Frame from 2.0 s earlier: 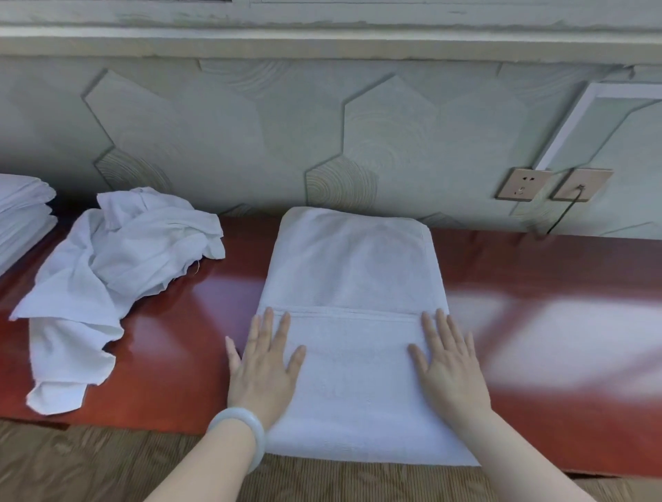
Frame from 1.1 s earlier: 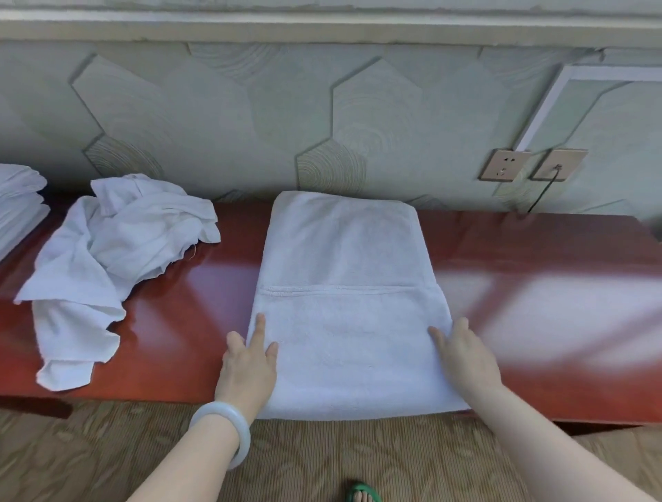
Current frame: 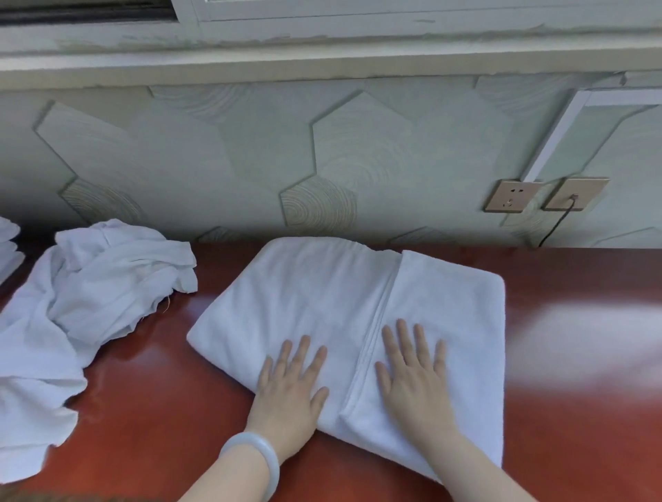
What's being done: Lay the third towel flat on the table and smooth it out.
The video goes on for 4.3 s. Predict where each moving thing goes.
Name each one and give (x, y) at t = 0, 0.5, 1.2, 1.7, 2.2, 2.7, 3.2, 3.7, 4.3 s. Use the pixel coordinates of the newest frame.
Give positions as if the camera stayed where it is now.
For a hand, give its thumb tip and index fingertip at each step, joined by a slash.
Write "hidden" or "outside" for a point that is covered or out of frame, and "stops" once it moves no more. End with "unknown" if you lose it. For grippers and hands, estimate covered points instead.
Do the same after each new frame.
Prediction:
white folded towel: (362, 342) (351, 348) (325, 320) (299, 320) (286, 324) (275, 332) (293, 345) (285, 345) (287, 325)
left hand: (323, 396)/(318, 364) (231, 365)/(212, 347) (244, 334)/(257, 307) (232, 281)/(220, 290) (198, 317)/(193, 313) (194, 391)/(183, 393) (184, 416)/(178, 419) (143, 379)/(143, 383) (192, 351)/(196, 326)
right hand: (383, 366)/(390, 335) (370, 389)/(366, 360) (264, 257)/(222, 253) (234, 258)/(233, 253) (241, 260)/(240, 257) (222, 255)/(233, 254) (233, 271)/(231, 262) (226, 241)/(234, 242) (213, 280)/(220, 254)

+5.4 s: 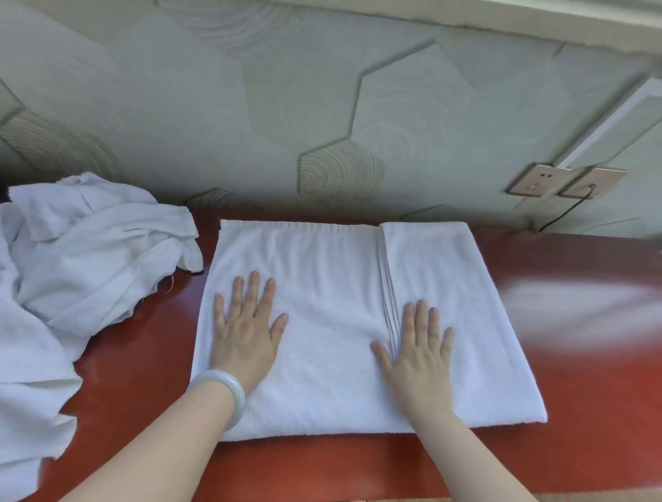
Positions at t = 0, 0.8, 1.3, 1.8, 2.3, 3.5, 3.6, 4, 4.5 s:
white folded towel: (357, 326) (399, 325) (399, 322) (398, 321) (393, 323) (400, 322) (395, 324) (387, 328) (389, 328)
left hand: (280, 314)/(266, 279) (361, 344)/(355, 308) (367, 335)/(348, 294) (361, 340)/(326, 296) (378, 340)/(360, 297) (387, 373)/(390, 328) (389, 376)/(391, 329) (449, 386)/(469, 353) (430, 388)/(459, 368)
right hand: (376, 343)/(411, 312) (613, 341)/(596, 309) (494, 325)/(493, 296) (393, 300)/(405, 269) (406, 234)/(396, 222) (399, 276)/(401, 248) (409, 316)/(407, 287) (455, 238)/(440, 231) (439, 233)/(447, 229)

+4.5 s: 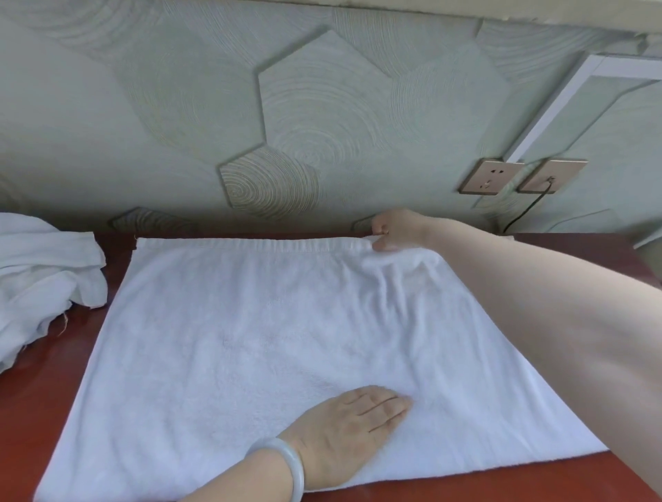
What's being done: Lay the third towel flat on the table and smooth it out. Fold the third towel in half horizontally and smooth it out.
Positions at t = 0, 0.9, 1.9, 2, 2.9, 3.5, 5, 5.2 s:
white folded towel: (321, 357) (340, 351) (353, 338) (351, 341) (350, 369) (399, 374) (390, 367) (389, 368)
left hand: (364, 426)/(398, 401) (301, 338)/(296, 310) (230, 329)/(223, 298) (220, 334)/(215, 304) (122, 401)/(136, 370) (386, 390)/(356, 332) (210, 477)/(247, 384) (215, 483)/(252, 388)
right hand: (379, 243)/(387, 238) (500, 371)/(502, 334) (388, 293)/(393, 264) (381, 297)/(385, 268) (233, 395)/(246, 352) (395, 308)/(370, 328) (347, 377)/(378, 394) (335, 416)/(366, 418)

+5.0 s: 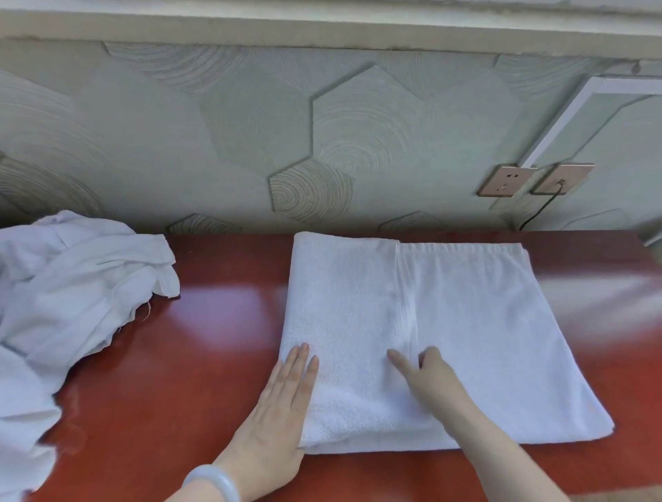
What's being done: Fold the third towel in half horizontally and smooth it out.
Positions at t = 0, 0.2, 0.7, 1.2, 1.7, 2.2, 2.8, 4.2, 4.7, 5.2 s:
white folded towel: (429, 342) (428, 342) (423, 348) (421, 351) (424, 352) (423, 338) (417, 323) (413, 336) (415, 333) (425, 335)
left hand: (283, 432)/(311, 354) (286, 438)/(313, 359) (281, 453)/(317, 372) (332, 372)/(319, 319) (335, 339)/(327, 303) (329, 304)/(325, 293) (323, 255)/(315, 252) (336, 277)/(320, 247) (337, 306)/(328, 276) (344, 345)/(327, 309)
right hand: (391, 352)/(418, 367) (382, 384)/(409, 386) (410, 393)/(429, 418) (372, 368)/(386, 333) (347, 321)/(361, 291) (355, 277)/(370, 250) (356, 276)/(372, 249) (365, 263)/(383, 233) (365, 326)/(374, 293) (363, 360)/(368, 325)

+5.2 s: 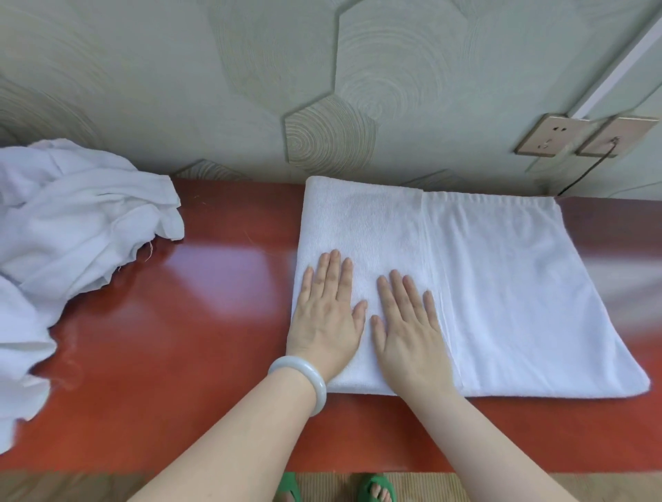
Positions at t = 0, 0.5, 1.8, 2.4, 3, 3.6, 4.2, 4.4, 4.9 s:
white folded towel: (450, 293) (465, 301) (430, 292) (380, 292) (368, 311) (363, 315) (358, 301) (359, 303) (356, 298)
left hand: (358, 299)/(341, 261) (371, 307)/(364, 263) (372, 308)/(360, 267) (336, 266)/(314, 259) (327, 245)/(352, 216) (267, 248)/(254, 237) (261, 225)/(262, 226) (262, 219)/(255, 232) (316, 241)/(314, 225)
right hand: (379, 316)/(386, 281) (397, 297)/(398, 265) (490, 229)/(484, 216) (389, 305)/(378, 287) (404, 317)/(390, 317) (452, 254)/(458, 253) (444, 226)/(444, 228) (441, 223)/(443, 237) (380, 228)/(379, 210)

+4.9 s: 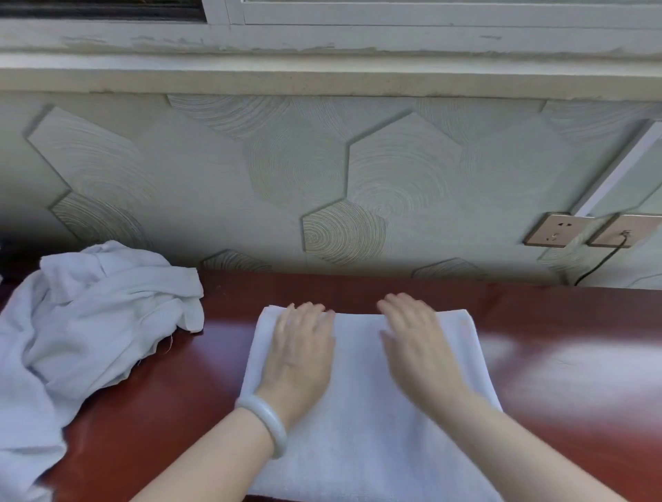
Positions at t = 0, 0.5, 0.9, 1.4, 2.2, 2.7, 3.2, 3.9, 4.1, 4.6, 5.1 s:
white folded towel: (367, 404) (375, 401) (371, 403) (365, 392) (350, 383) (352, 389) (376, 387) (356, 390) (361, 394) (361, 392) (366, 402)
left hand: (326, 340)/(326, 321) (334, 339)/(319, 301) (322, 327)/(298, 307) (260, 323)/(255, 302) (248, 441)/(231, 441) (230, 434)/(218, 454) (272, 392)/(255, 355) (478, 372)/(478, 335) (474, 373)/(473, 335) (474, 374)/(472, 336) (342, 383)/(324, 343)
right hand: (390, 328)/(389, 307) (415, 330)/(431, 312) (419, 329)/(429, 319) (364, 327)/(368, 287) (260, 343)/(261, 314) (258, 344)/(261, 317) (266, 338)/(261, 307) (513, 405)/(507, 412) (505, 452)/(503, 477) (506, 451)/(548, 490) (433, 412)/(445, 377)

